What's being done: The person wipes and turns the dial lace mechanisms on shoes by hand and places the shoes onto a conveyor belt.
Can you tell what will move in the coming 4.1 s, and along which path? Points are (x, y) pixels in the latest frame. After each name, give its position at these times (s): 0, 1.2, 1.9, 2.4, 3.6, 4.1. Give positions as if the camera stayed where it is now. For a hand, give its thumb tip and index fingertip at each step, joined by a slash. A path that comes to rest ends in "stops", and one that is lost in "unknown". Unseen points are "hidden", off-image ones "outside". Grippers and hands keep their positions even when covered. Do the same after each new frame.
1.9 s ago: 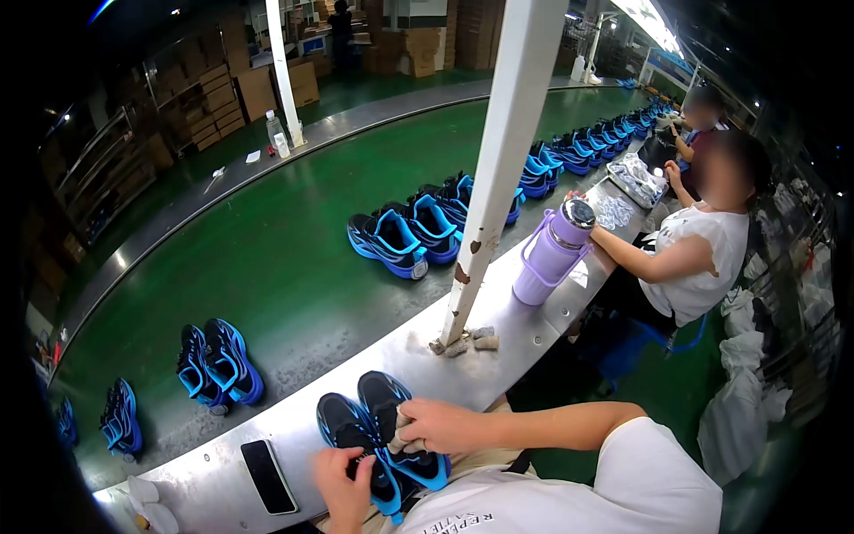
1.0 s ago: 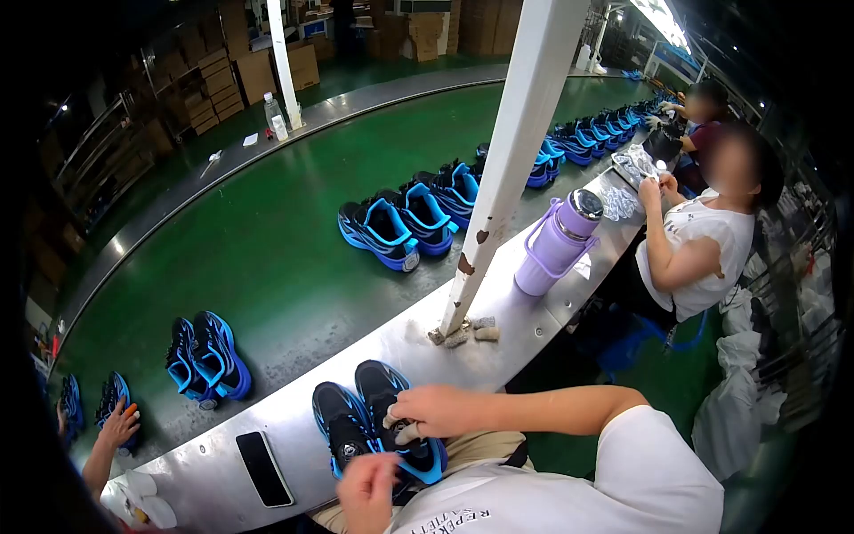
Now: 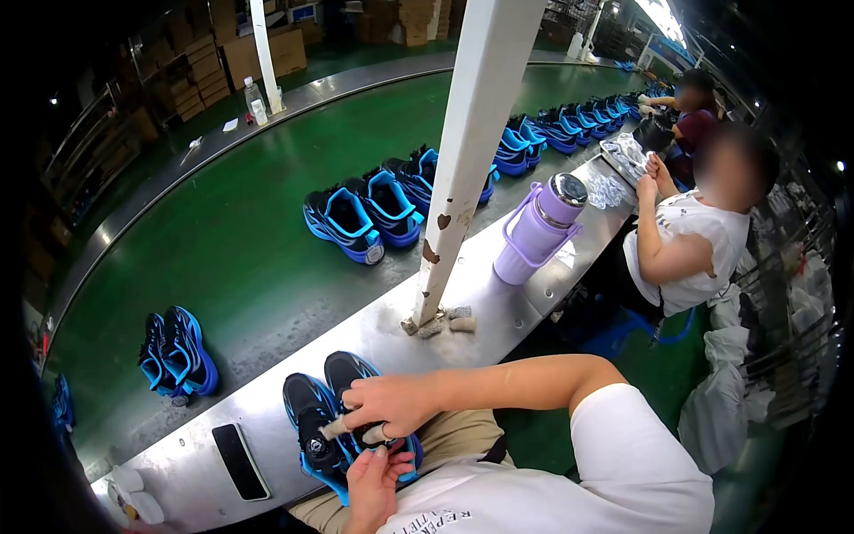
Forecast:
black and blue sneaker: (366, 409) (355, 412) (364, 407) (371, 405) (385, 401) (388, 396)
left hand: (380, 451)/(392, 442) (388, 449)/(401, 441) (396, 444)/(407, 435) (396, 420)/(374, 406) outside (338, 435)/(327, 423)
right hand: (368, 439)/(337, 429) (369, 441)/(331, 426) (362, 433)/(334, 415) (391, 446)/(364, 399) (402, 423)/(387, 402) (513, 428)/(458, 437)

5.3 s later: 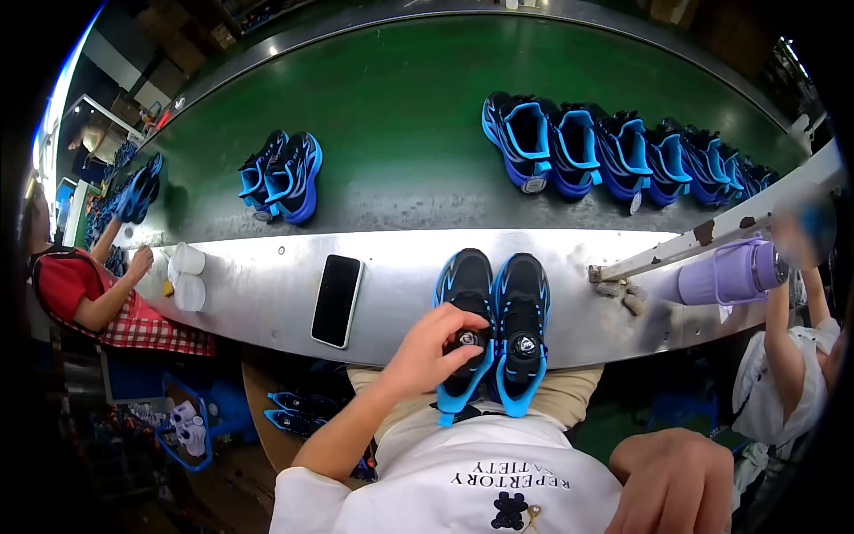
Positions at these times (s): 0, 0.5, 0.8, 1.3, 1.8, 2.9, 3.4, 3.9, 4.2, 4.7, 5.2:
black and blue sneaker: (466, 323) (466, 323) (468, 324) (469, 323) (472, 324) (490, 334) (505, 322) (381, 148) (337, 166) stops
black and blue sneaker: (520, 331) (520, 331) (520, 331) (520, 331) (520, 331) (520, 331) (567, 326) (439, 160) (423, 149) stops
black and blue sneaker: (516, 140) (516, 140) (516, 140) (516, 140) (516, 140) (516, 140) (516, 140) (516, 140) (515, 121) (530, 245) (554, 321)
black and blue sneaker: (572, 151) (572, 151) (572, 151) (572, 151) (572, 151) (572, 151) (572, 151) (572, 151) (571, 141) (601, 270) (627, 338)
left hand: (476, 357)/(481, 322) (474, 354)/(479, 317) (471, 351)/(478, 318) (477, 355)/(477, 320) (484, 340)/(466, 324) (499, 354)/(511, 335) (550, 402)/(551, 378) (443, 157)/(430, 164) (559, 177)/(562, 149) (558, 332)/(543, 317) (522, 351)/(539, 310)

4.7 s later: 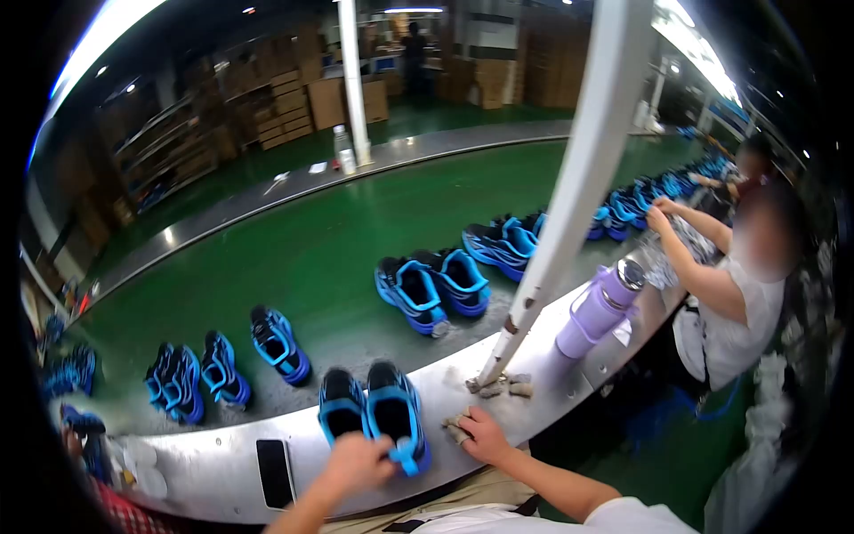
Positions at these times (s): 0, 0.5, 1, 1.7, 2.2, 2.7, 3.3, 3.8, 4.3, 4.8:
black and blue sneaker: (343, 411) (368, 464) (371, 459) (376, 454) (377, 448) (383, 452) (386, 452) stops
black and blue sneaker: (396, 414) (424, 456) (423, 450) (425, 448) (422, 440) (421, 446) (421, 445) (422, 444) (421, 435) (426, 432)
left hand: (399, 465)/(384, 457) (356, 490)/(345, 461) (369, 485)/(378, 463) (388, 489)/(394, 464) (410, 484)/(399, 469) (402, 465)/(397, 459) (401, 469)/(395, 460) (440, 481)/(441, 476) (439, 463)/(452, 457) (443, 462)/(457, 459)
right hand: (457, 431)/(454, 423) (420, 475)/(393, 455) (438, 474)/(414, 457) (430, 478)/(408, 458) (421, 485)/(407, 461) (428, 462)/(422, 447) (435, 465)/(420, 449) (434, 460)/(422, 440) (423, 455)/(393, 433) (426, 452)/(403, 439)

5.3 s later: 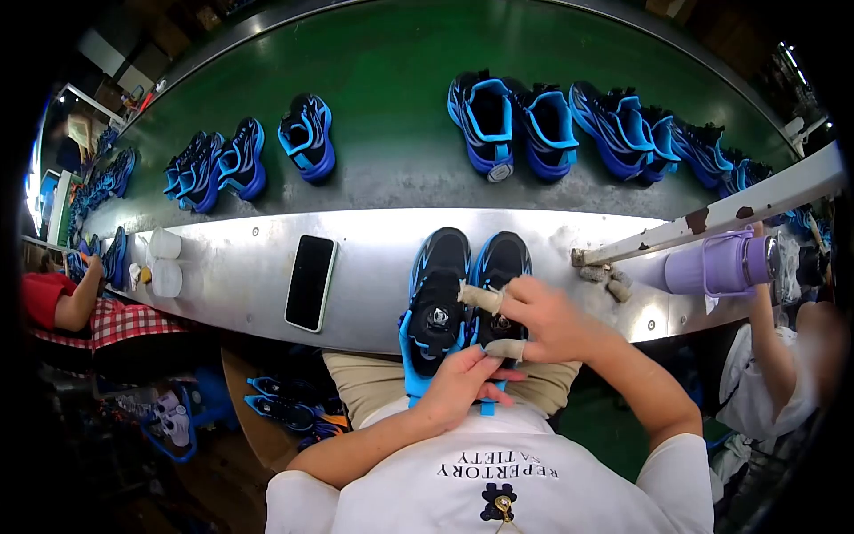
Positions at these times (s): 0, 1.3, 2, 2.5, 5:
black and blue sneaker: (436, 307) (456, 314) (463, 318) (468, 317) hidden
black and blue sneaker: (500, 307) (542, 309) stops
left hand: (498, 355)/(514, 357) (477, 338)/(484, 316) (480, 343)/(488, 306) (478, 322)/(480, 294) unknown
right hand: (495, 334)/(470, 296) (435, 265)/(432, 228) (448, 264)/(443, 230) (456, 263)/(447, 231) unknown

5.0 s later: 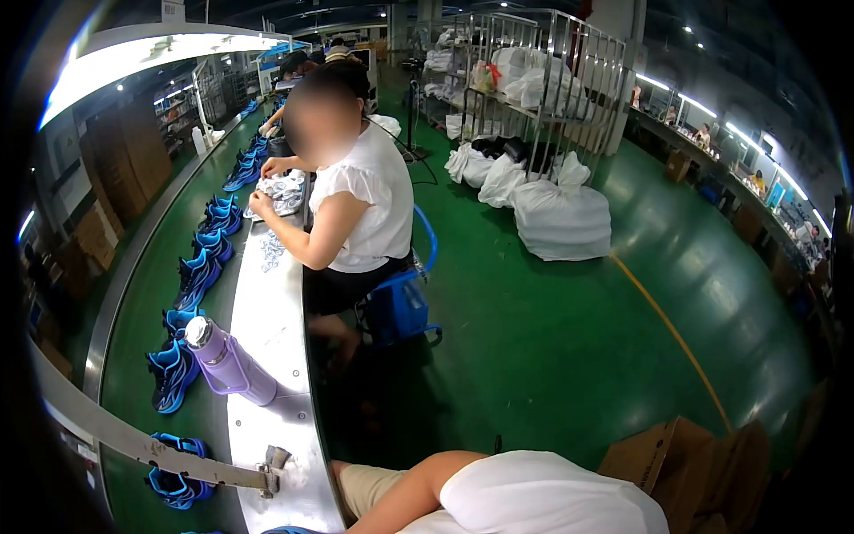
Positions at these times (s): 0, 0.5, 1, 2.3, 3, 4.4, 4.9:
black and blue sneaker: (287, 530) (287, 530) (287, 530) outside hidden hidden hidden

